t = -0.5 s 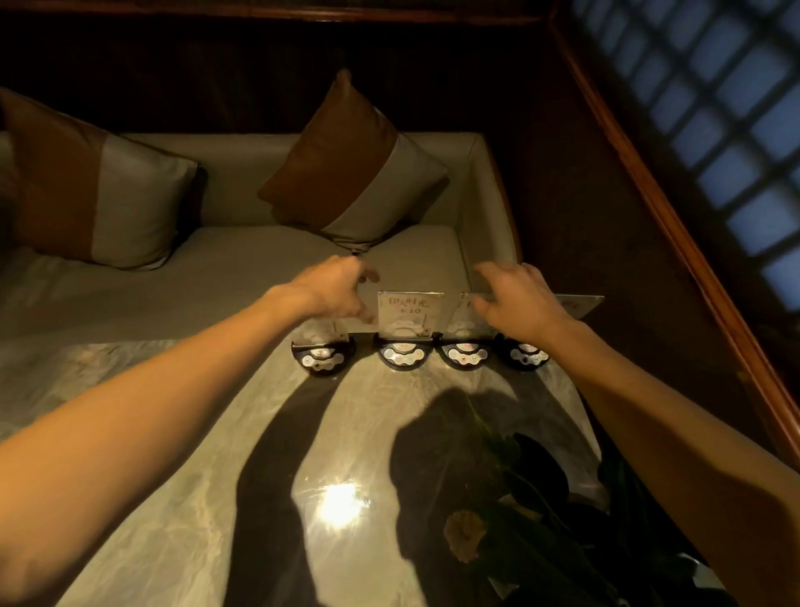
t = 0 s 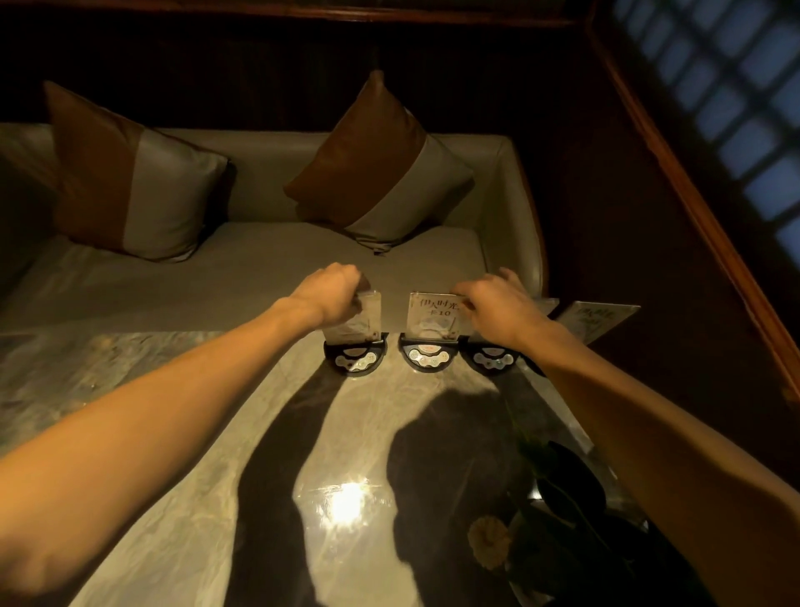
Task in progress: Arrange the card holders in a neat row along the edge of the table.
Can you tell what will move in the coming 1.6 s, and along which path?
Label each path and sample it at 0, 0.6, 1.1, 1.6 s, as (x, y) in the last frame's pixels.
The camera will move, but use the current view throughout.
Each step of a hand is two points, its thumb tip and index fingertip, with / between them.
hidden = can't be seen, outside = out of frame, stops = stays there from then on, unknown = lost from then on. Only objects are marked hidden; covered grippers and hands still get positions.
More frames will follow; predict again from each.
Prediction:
left hand: (356, 305)/(364, 298) (372, 301)/(383, 298) stops

